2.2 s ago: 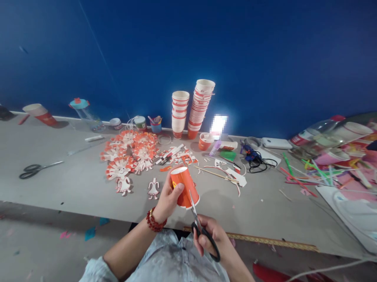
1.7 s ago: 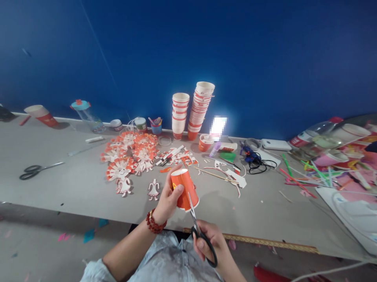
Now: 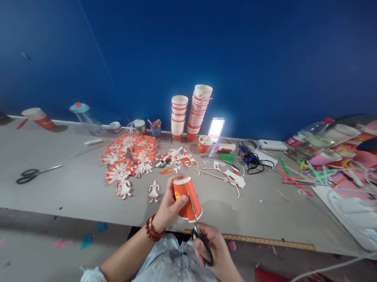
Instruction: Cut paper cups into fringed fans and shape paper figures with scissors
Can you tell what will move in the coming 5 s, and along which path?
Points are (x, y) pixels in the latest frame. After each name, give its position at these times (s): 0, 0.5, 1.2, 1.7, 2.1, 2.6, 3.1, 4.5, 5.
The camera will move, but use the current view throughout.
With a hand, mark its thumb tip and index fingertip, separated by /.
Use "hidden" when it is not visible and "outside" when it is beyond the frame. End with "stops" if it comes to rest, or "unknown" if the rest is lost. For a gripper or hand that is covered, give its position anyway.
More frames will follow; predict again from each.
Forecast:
orange paper cup: (188, 199) (188, 200) (188, 199) (188, 199) (180, 190) (181, 194) stops
left hand: (187, 196)/(184, 179) (187, 199)/(183, 180) (187, 200)/(183, 180) (187, 200)/(182, 179) (174, 181)/(172, 167) (180, 192)/(180, 173) (180, 193)/(178, 170) (179, 195)/(179, 173) (179, 197)/(180, 175)
right hand: (195, 240)/(197, 246) (192, 238)/(197, 243) (189, 234)/(196, 238) (190, 232)/(197, 238) (191, 253)/(202, 251) (198, 245)/(193, 247) (198, 248)/(195, 248) (198, 248)/(203, 250) (195, 246)/(200, 250)

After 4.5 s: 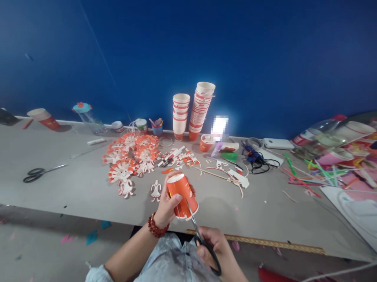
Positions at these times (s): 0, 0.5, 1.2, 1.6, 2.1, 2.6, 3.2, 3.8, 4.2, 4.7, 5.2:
orange paper cup: (183, 197) (183, 197) (186, 202) (188, 204) (188, 204) (179, 190) (182, 196) (183, 195) (183, 197) stops
left hand: (180, 196)/(181, 173) (181, 198)/(182, 175) (186, 205)/(185, 180) (188, 207)/(186, 181) (188, 207)/(184, 177) (170, 182)/(175, 168) (179, 194)/(176, 170) (181, 194)/(179, 172) (181, 195)/(178, 172) (181, 196)/(178, 173) (181, 200)/(176, 173)
right hand: (200, 250)/(205, 252) (197, 248)/(202, 251) (195, 245)/(198, 248) (195, 243)/(195, 244) (192, 240)/(199, 243) unknown

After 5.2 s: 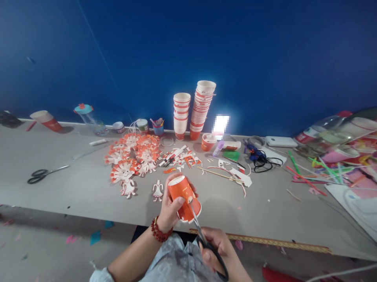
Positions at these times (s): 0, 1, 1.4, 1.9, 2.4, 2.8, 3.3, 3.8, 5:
orange paper cup: (185, 198) (187, 199) (187, 201) (190, 204) (191, 205) (190, 205) (185, 194) (187, 199) (187, 201)
black-handled scissors: (204, 240) (204, 238) (203, 238) (204, 237) (205, 235) (205, 233) (210, 247) (208, 240) (207, 243)
left hand: (183, 199)/(178, 173) (184, 199)/(181, 174) (185, 202)/(181, 176) (189, 207)/(186, 182) (191, 210)/(188, 184) (191, 210)/(188, 182) (177, 188)/(177, 170) (185, 195)/(180, 174) (185, 198)/(182, 180)
right hand: (204, 253)/(206, 255) (204, 252)/(211, 253) (202, 252)/(209, 255) (201, 247)/(204, 252) (199, 245)/(197, 244) (199, 244)/(204, 246) (212, 269)/(219, 265) (208, 253)/(209, 257) (209, 258)/(209, 258)

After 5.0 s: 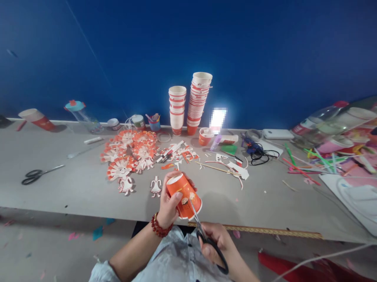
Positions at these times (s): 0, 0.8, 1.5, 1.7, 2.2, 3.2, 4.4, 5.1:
orange paper cup: (184, 196) (186, 198) (190, 202) (190, 203) (191, 203) (179, 188) (183, 192) (183, 192)
left hand: (182, 193)/(179, 176) (183, 196)/(182, 177) (188, 203)/(186, 183) (189, 203)/(186, 182) (191, 205)/(188, 183) (171, 180)/(171, 164) (182, 190)/(178, 170) (182, 190)/(178, 172)
right hand: (206, 250)/(207, 249) (202, 247)/(209, 247) (199, 245)/(206, 244) (201, 246)/(207, 243) (201, 243)/(206, 241) (199, 256)/(211, 250) (202, 240)/(204, 244) (201, 238)/(206, 242)

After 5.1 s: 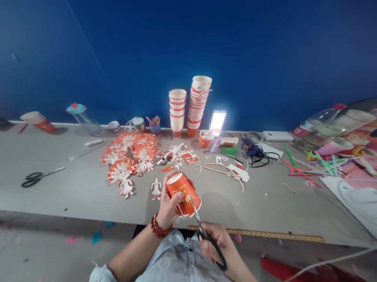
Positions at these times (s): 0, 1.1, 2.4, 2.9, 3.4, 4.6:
orange paper cup: (184, 194) (185, 196) (189, 204) (189, 204) (189, 204) (182, 192)
black-handled scissors: (204, 233) (203, 234) (203, 232) (205, 230) (206, 230) (212, 240)
left hand: (183, 192)/(178, 175) (183, 195)/(179, 174) (189, 206)/(185, 183) (190, 207)/(185, 183) (191, 208)/(186, 182) (178, 187)/(174, 168)
right hand: (202, 242)/(207, 246) (198, 244)/(205, 247) (197, 243)/(203, 244) (198, 239)/(203, 243) (199, 238)/(209, 243) (207, 253)/(214, 253)

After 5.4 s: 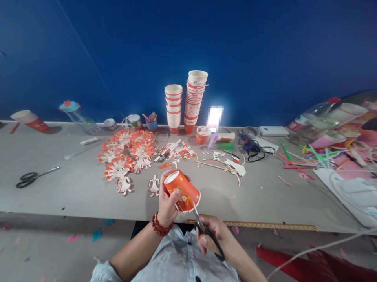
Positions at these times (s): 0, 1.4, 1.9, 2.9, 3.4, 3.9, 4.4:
orange paper cup: (183, 191) (183, 191) (184, 194) (189, 200) (189, 199) (179, 186) (184, 191)
black-handled scissors: (203, 227) (202, 227) (202, 229) (203, 225) (203, 224) (212, 233) (205, 228)
left hand: (180, 189)/(175, 173) (179, 189)/(173, 171) (182, 193)/(178, 176) (188, 200)/(185, 181) (189, 200)/(184, 179) (172, 180)/(171, 163) (179, 186)/(178, 166)
right hand: (201, 237)/(200, 239) (199, 237)/(209, 238) (201, 239)/(209, 240) (199, 237)/(199, 237) (200, 235)/(200, 236) (205, 246)/(216, 244) (203, 238)/(205, 240)

